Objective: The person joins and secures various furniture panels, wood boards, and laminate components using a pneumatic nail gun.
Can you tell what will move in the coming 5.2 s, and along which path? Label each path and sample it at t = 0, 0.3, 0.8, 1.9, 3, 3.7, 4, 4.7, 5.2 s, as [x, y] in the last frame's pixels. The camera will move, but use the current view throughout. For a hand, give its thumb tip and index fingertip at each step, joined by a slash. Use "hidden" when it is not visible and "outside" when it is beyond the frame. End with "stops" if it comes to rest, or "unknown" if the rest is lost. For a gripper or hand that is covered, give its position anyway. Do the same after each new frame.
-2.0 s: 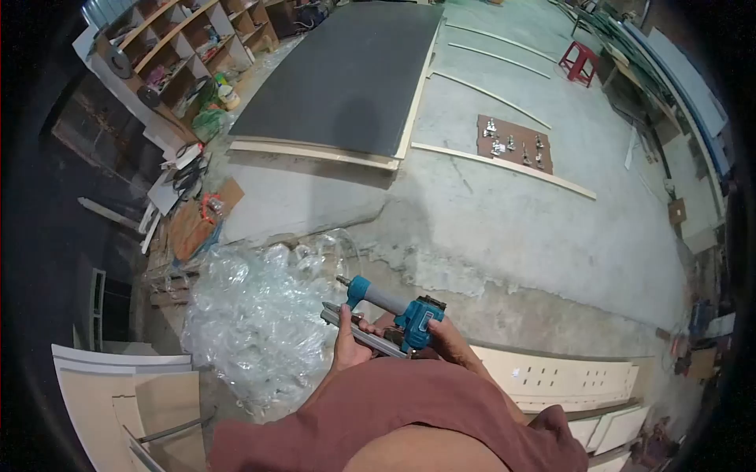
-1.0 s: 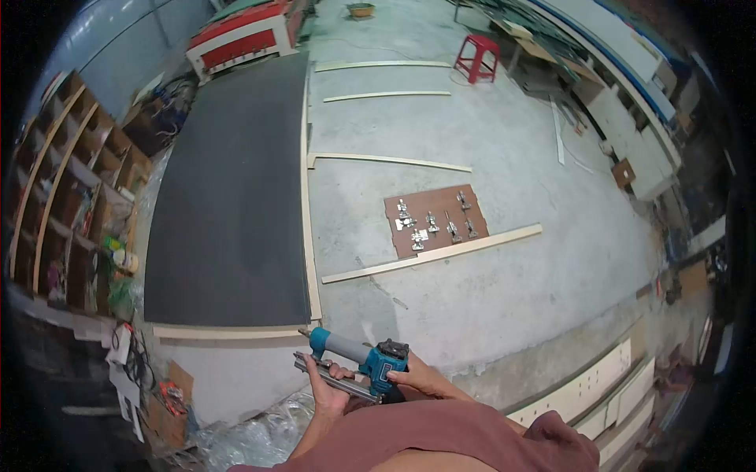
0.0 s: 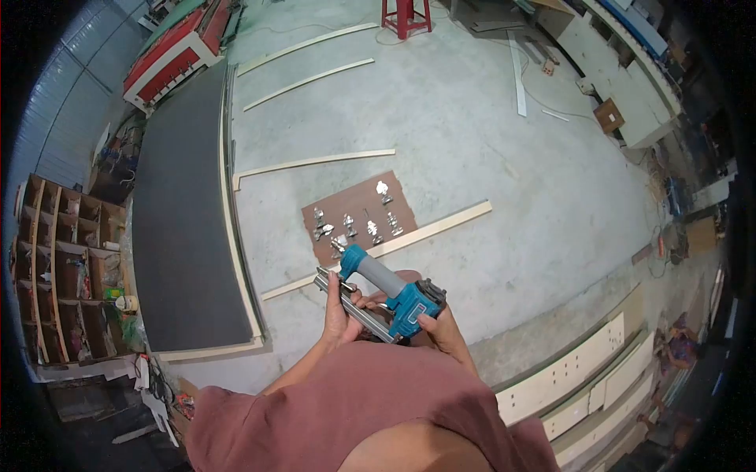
blue pneumatic nail gun: [384, 293] [479, 204] [568, 102] [531, 2] outside outside outside outside outside
left hand: [328, 273]/[348, 294] [429, 185]/[447, 205] [539, 83]/[547, 99] outside/[522, 4] outside outside outside outside outside
right hand: [419, 319]/[414, 288] [516, 222]/[503, 208] [598, 114]/[582, 120] [548, 0]/[537, 7] outside outside outside outside outside

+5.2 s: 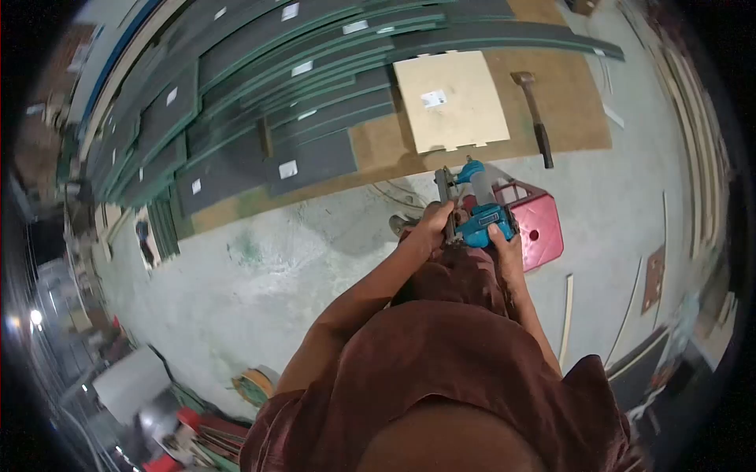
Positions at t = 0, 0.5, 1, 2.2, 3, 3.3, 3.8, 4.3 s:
blue pneumatic nail gun: [478, 208] [518, 158] [521, 153] [492, 76] [443, 75] [441, 77] [448, 96] [454, 133]
left hand: [453, 198]/[463, 210] [498, 144]/[503, 151] [498, 145]/[502, 152] [464, 70]/[471, 78] [412, 80]/[424, 86] [411, 83]/[425, 89] [419, 108]/[435, 115] [429, 154]/[447, 153]
right hand: [492, 228]/[492, 217] [545, 168]/[531, 166] [549, 160]/[532, 161] [518, 74]/[505, 82] [468, 67]/[457, 76] [465, 68]/[456, 78] [470, 85]/[462, 95] [467, 108]/[463, 122]

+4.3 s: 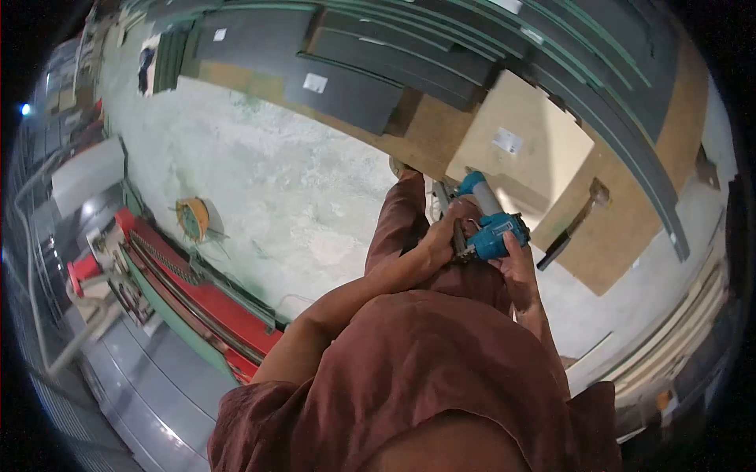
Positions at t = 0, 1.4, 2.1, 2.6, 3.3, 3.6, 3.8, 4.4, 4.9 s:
blue pneumatic nail gun: [484, 217] [366, 124] [296, 82] [291, 97] [288, 123] [282, 129] [273, 127] [253, 87] [249, 75]
left hand: [450, 202]/[467, 211] [351, 122]/[364, 122] [287, 87]/[294, 87] [281, 106]/[291, 104] [287, 121]/[300, 124] [274, 128]/[286, 128] [267, 125]/[276, 126] [252, 87]/[259, 90] [251, 72]/[261, 78]
right hand: [510, 234]/[499, 223] [362, 113]/[377, 112] [287, 68]/[302, 71] [288, 86]/[301, 86] [274, 125]/[287, 123] [273, 130]/[287, 127] [264, 125]/[280, 123] [239, 84]/[256, 86] [233, 65]/[247, 75]

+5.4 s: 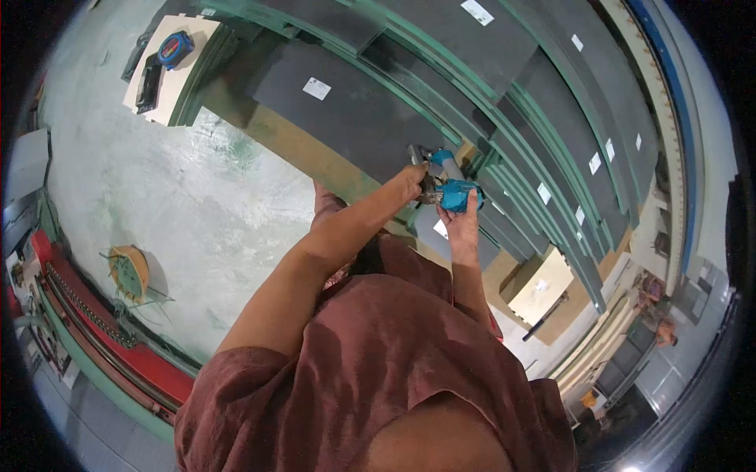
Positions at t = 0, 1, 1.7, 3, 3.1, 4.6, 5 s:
blue pneumatic nail gun: [449, 181] [361, 109] [358, 112] [297, 104] [291, 77] [264, 124] [231, 157]
left hand: [427, 162]/[435, 170] [335, 99]/[349, 106] [335, 100]/[346, 113] [272, 106]/[292, 117] [268, 78]/[285, 88] [244, 125]/[264, 130] [216, 155]/[235, 158]
right hand: [476, 193]/[461, 188] [384, 106]/[380, 111] [378, 113]/[373, 119] [313, 94]/[312, 103] [304, 69]/[304, 78] [270, 112]/[276, 119] [228, 158]/[237, 160]

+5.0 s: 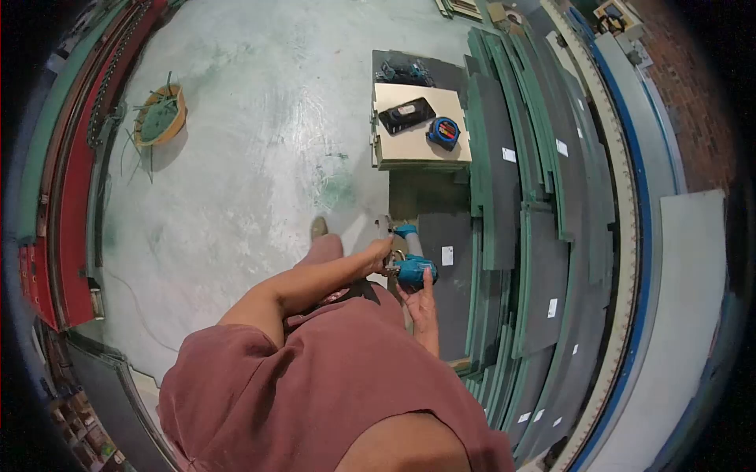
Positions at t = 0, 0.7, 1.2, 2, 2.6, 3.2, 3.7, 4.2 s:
blue pneumatic nail gun: [409, 256] [306, 93] [304, 22] outside outside outside outside outside
left hand: [392, 233]/[395, 248] [293, 90]/[295, 103] [297, 31]/[296, 36] outside outside outside outside outside
right hand: [429, 271]/[415, 267] [309, 90]/[315, 99] [309, 9]/[313, 20] outside outside outside outside outside

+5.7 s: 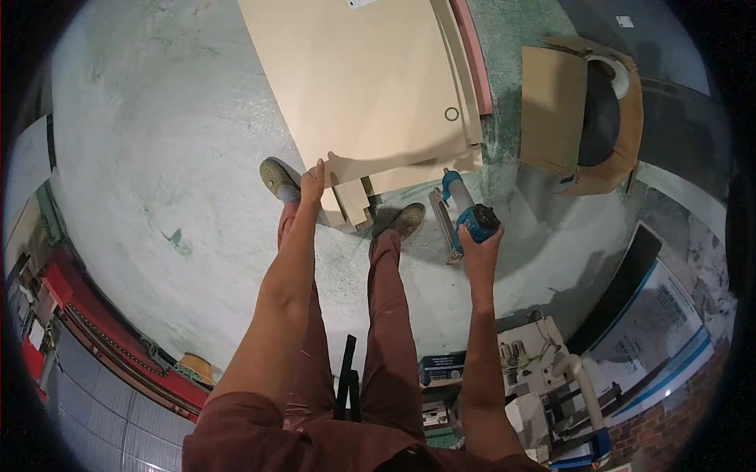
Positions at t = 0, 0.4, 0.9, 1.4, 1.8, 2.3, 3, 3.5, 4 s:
blue pneumatic nail gun: [464, 212] [478, 191] [482, 165] [382, 191] [370, 183] [444, 38] [292, 70] [273, 81] [320, 26]
beige wood panel with white label: [366, 65] [377, 70] [358, 44] stops
left hand: [321, 160]/[318, 171] [349, 191]/[339, 183] [311, 290]/[300, 280] [290, 293]/[282, 284] [270, 280]/[261, 273] [254, 273]/[245, 267] [233, 259]/[225, 256] [168, 254]/[165, 250] [74, 206]/[85, 186]
right hand: [462, 226]/[495, 220] [476, 202]/[508, 196] [484, 162]/[518, 168] [377, 199]/[414, 186] [367, 181]/[402, 172] [468, 19]/[475, 36] [302, 46]/[316, 52] [254, 71]/[309, 72] [314, 0]/[370, 15]

